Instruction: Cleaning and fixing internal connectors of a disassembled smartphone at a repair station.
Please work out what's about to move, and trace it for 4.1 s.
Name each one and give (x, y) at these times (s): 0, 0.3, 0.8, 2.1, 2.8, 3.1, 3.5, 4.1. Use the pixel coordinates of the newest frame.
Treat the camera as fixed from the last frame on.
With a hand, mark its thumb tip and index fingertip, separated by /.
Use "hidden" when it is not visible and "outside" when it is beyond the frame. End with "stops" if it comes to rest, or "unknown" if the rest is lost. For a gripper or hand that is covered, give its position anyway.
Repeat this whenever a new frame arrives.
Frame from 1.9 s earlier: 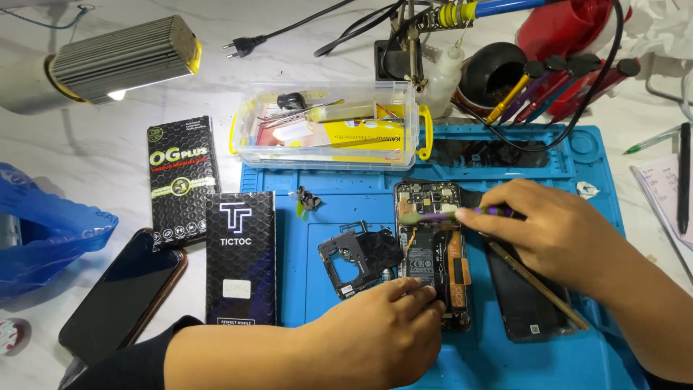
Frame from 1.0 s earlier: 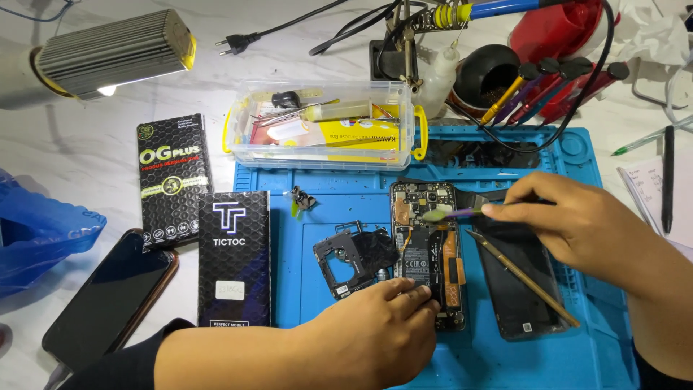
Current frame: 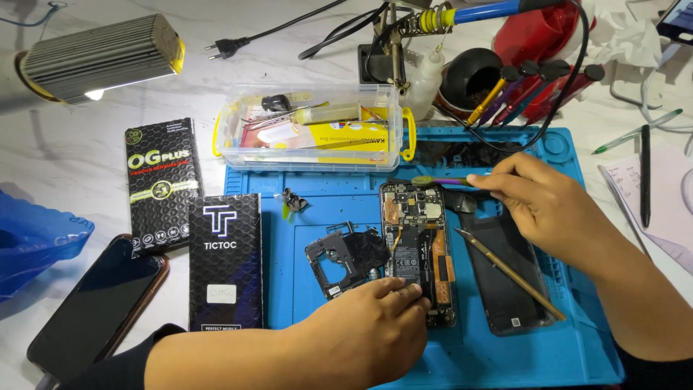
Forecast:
purple and green toothbrush: (474, 182) (471, 193) (464, 197) (466, 190) (475, 185) (472, 184) (470, 185) (476, 189)
left hand: (421, 327)/(426, 308) (421, 336)/(426, 320) (421, 335)/(432, 314) (414, 340)/(431, 326) (418, 329)/(437, 312) (415, 331)/(434, 314) (422, 330)/(440, 307) (430, 328)/(440, 306)
right hand: (505, 194)/(470, 177) (498, 201)/(468, 186) (494, 200)/(468, 190) (497, 192)/(474, 183) (502, 190)/(487, 181) (503, 189)/(487, 181) (504, 189)/(484, 182) (505, 191)/(491, 180)

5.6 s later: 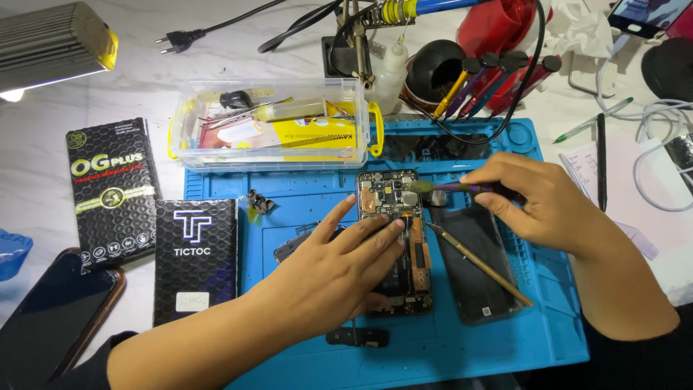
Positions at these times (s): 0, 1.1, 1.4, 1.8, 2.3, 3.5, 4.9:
purple and green toothbrush: (466, 187) (462, 170) (465, 168) (461, 170) (467, 160) (468, 180) (468, 180)
smartphone in black case: hidden hidden hidden hidden hidden outside (442, 293)
left hand: (389, 303)/(405, 241) (426, 273)/(416, 233) (420, 270)/(421, 228) (429, 266)/(418, 223) (418, 260)/(431, 205) (411, 271)/(432, 231) (404, 297)/(412, 271)
right hand: (479, 197)/(463, 182) (478, 184)/(469, 167) (482, 182)/(474, 164) (478, 185)/(470, 167) (486, 177)/(476, 153) outside (489, 326)/(526, 307)

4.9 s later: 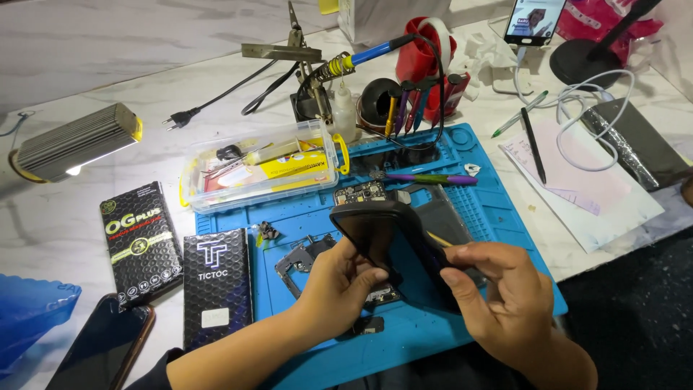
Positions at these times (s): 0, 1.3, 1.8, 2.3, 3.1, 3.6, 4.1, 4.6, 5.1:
smartphone in black case: (398, 251) (400, 241) (396, 235) (393, 236) (375, 243) (338, 250) (346, 244) stops
left hand: (383, 272)/(385, 251) (383, 270)/(370, 267) (382, 268)/(360, 273) (379, 266)/(356, 273) (374, 264)/(358, 212) (371, 289)/(314, 200) (376, 281)/(320, 195) (372, 273)/(337, 215) (374, 286)/(327, 193)
right hand: (444, 274)/(466, 251) (462, 234)/(453, 240) (450, 230)/(442, 231) (443, 233)/(436, 234) (423, 257)/(443, 246) (403, 294)/(423, 291) (403, 285)/(421, 283) (399, 286)/(417, 290) (403, 287)/(423, 289)

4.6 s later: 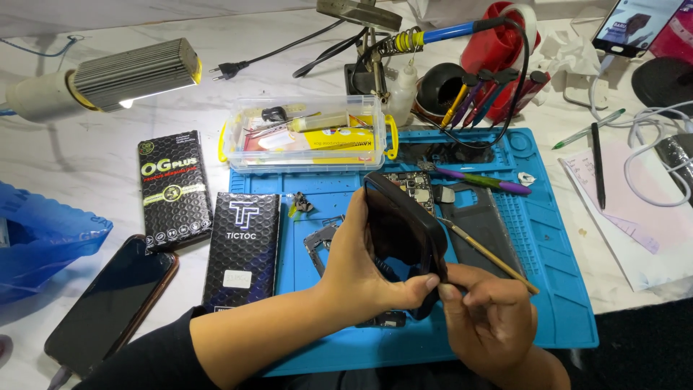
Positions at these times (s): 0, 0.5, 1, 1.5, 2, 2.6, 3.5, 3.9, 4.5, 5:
smartphone in black case: (404, 241) (403, 241) (405, 240) (429, 235) (433, 232) (428, 225) (396, 232) (400, 259) (411, 237) (408, 234)
left hand: (434, 274)/(399, 203) (436, 288)/(392, 177) (434, 274)/(401, 194) (425, 254)/(409, 184) (402, 228)/(411, 191) (396, 229)/(403, 197) (433, 284)/(363, 165) (403, 282)/(394, 164) (427, 268)/(380, 158) (434, 272)/(375, 165)
right hand: (449, 290)/(470, 298) (451, 291)/(474, 299) (447, 292)/(469, 297) (474, 261)/(504, 259) (445, 266)/(499, 222) (442, 264)/(489, 227) (441, 304)/(430, 288) (449, 304)/(450, 272) (454, 287)/(438, 258) (460, 281)/(439, 257)

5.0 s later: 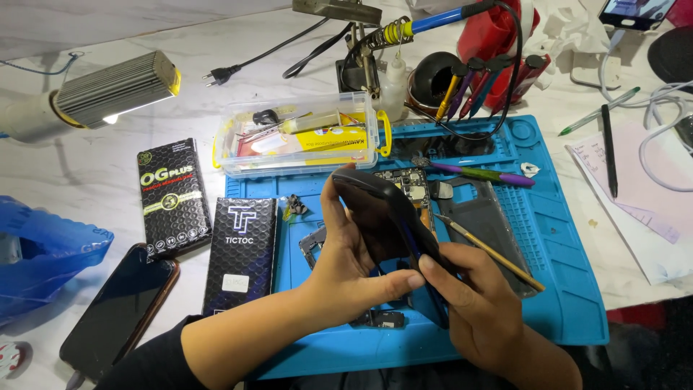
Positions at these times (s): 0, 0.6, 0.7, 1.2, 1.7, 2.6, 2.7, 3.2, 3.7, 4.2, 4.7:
smartphone in black case: (392, 236) (389, 236) (389, 237) (387, 238) (391, 238) (382, 239) (381, 239) (380, 236) (476, 206) (672, 170) outside
left hand: (415, 277)/(354, 167) (411, 277)/(343, 167) (410, 277)/(339, 167) (412, 276)/(344, 168) (417, 272)/(357, 167) (403, 270)/(350, 166) (402, 267)/(351, 166) (405, 270)/(348, 163) (438, 293)/(437, 271) (417, 262)/(428, 240) (415, 271)/(429, 259)
right hand: (450, 282)/(426, 259) (450, 284)/(430, 262) (449, 282)/(429, 261) (449, 279)/(429, 261) (444, 281)/(432, 254) (434, 296)/(441, 282) (430, 295)/(438, 283) (427, 290)/(434, 281) (563, 253)/(560, 201) (602, 248)/(653, 192) outside

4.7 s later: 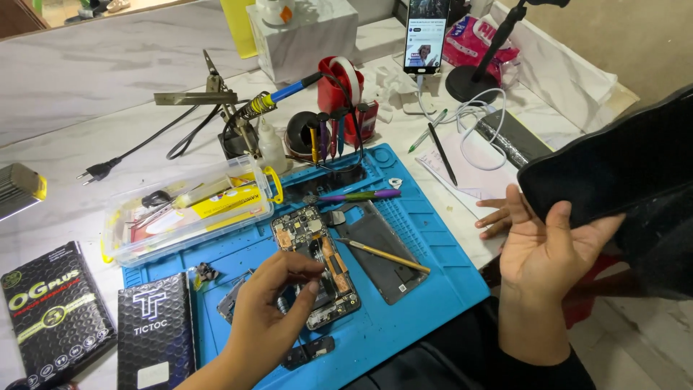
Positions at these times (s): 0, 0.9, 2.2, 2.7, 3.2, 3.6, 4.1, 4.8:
left hand: (314, 285)/(321, 271) (315, 282)/(324, 276) (312, 275)/(318, 275) (228, 262)/(246, 255) (271, 282)/(269, 262) (308, 277)/(299, 238) (328, 274)/(309, 230) (325, 243)/(321, 218)
right hand: (562, 200)/(622, 193) (624, 197)/(589, 165) (633, 242)/(646, 242) (411, 255)/(411, 245) (378, 263)/(369, 252) (375, 259)/(366, 251) (384, 256)/(373, 246) (396, 265)/(379, 256)

